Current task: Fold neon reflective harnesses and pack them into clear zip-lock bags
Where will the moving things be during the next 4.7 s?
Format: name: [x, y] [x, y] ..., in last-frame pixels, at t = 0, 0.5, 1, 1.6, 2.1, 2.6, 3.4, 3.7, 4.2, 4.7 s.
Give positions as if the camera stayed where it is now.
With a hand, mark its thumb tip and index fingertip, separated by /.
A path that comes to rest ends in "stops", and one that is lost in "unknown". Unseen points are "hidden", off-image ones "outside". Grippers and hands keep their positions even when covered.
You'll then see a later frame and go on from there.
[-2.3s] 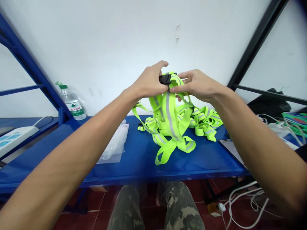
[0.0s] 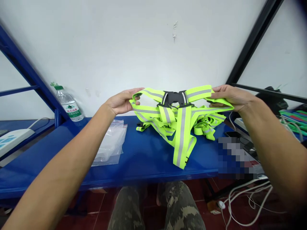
neon yellow reflective harness with black buckle: [177, 116] [169, 110] [165, 95] [161, 141] [159, 135] [159, 137] [163, 137] [164, 137] [165, 136] [162, 132]
left hand: [140, 96]/[145, 91] [142, 87]/[142, 86] [140, 105]/[139, 98] [147, 157]/[143, 151] [140, 145]/[133, 142] [137, 137]/[139, 141] [136, 148]/[137, 147] [149, 142]/[148, 137] [166, 129]/[159, 131] [145, 111]/[146, 119]
right hand: [206, 99]/[210, 99] [203, 85]/[199, 81] unknown

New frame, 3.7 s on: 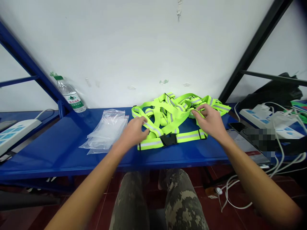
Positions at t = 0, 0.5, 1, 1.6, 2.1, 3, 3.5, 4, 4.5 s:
neon yellow reflective harness with black buckle: [164, 127] [165, 126] [162, 122] [162, 124] [161, 123] [161, 122] [160, 120] [160, 123] [157, 121]
left hand: [149, 132]/[149, 127] [166, 119]/[159, 122] [145, 101]/[146, 110] [177, 137]/[178, 131] [171, 146]/[169, 137] [181, 136]/[176, 125] [180, 118]/[178, 114] [165, 111]/[163, 111] [157, 102]/[156, 102]
right hand: [191, 111]/[195, 113] [184, 114]/[182, 116] [180, 122]/[184, 124] [181, 148]/[178, 143] [175, 143]/[173, 140] [198, 119]/[199, 120] [183, 130]/[183, 120] [190, 130]/[189, 126] [172, 120]/[183, 120]

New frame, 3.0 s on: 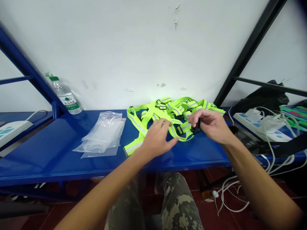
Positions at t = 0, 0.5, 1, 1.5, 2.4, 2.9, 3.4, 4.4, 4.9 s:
neon yellow reflective harness with black buckle: [158, 125] [158, 123] [157, 126] [154, 124] [157, 118] [153, 121] [159, 118] [158, 119] [154, 122]
left hand: [178, 139]/[173, 128] [177, 121]/[175, 117] [162, 114]/[160, 114] [155, 105]/[154, 105] [145, 101]/[146, 104] [134, 91]/[132, 90] unknown
right hand: [195, 122]/[196, 123] [180, 132]/[180, 123] [187, 133]/[186, 129] [169, 123]/[180, 123] [174, 109]/[180, 109] [181, 135]/[183, 131] [174, 100]/[169, 101] [174, 97]/[176, 96] [181, 118]/[183, 108]

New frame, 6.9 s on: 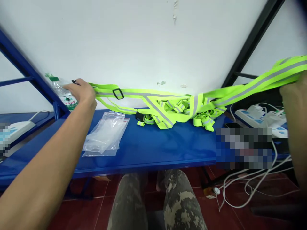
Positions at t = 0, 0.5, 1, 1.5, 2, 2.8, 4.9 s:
neon yellow reflective harness with black buckle: [179, 125] [180, 128] [169, 129] [170, 132] [174, 129] [171, 130] [172, 127]

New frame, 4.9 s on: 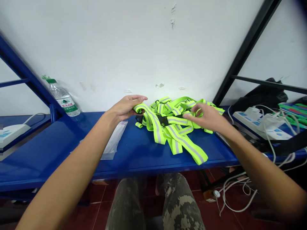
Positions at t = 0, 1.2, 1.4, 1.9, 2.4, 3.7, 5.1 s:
neon yellow reflective harness with black buckle: [170, 129] [166, 118] [161, 119] [163, 127] [166, 126] [159, 121] [159, 120]
left hand: [147, 99]/[147, 100] [159, 96]/[159, 97] [157, 100]/[152, 103] [153, 124]/[146, 128] [158, 114]/[156, 109] [154, 101]/[147, 91] [152, 98]/[145, 89]
right hand: [185, 123]/[189, 116] [188, 117]/[186, 114] [189, 106]/[188, 106] [196, 103]/[203, 105] [195, 122]/[186, 110] [184, 110]/[181, 105] [181, 118]/[183, 116]

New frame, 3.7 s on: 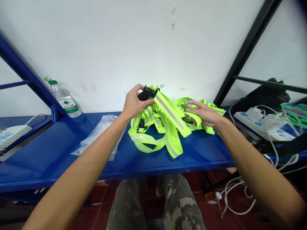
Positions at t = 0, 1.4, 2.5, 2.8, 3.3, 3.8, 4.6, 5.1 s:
neon yellow reflective harness with black buckle: [159, 121] [160, 121] [163, 125] [167, 126] [174, 121] [175, 115] [165, 94] [165, 129]
left hand: [154, 102]/[148, 92] [153, 99]/[145, 90] [154, 99]/[155, 100] [141, 103]/[141, 100] [132, 107]/[134, 103] [130, 99]/[131, 97] [124, 97]/[129, 89] [141, 142]/[141, 138]
right hand: [185, 111]/[182, 106] [182, 119]/[184, 117] [176, 129]/[169, 112] [186, 125]/[181, 115] [207, 111]/[209, 108] [214, 100]/[220, 98] [205, 99]/[206, 91] [199, 138]/[208, 136]

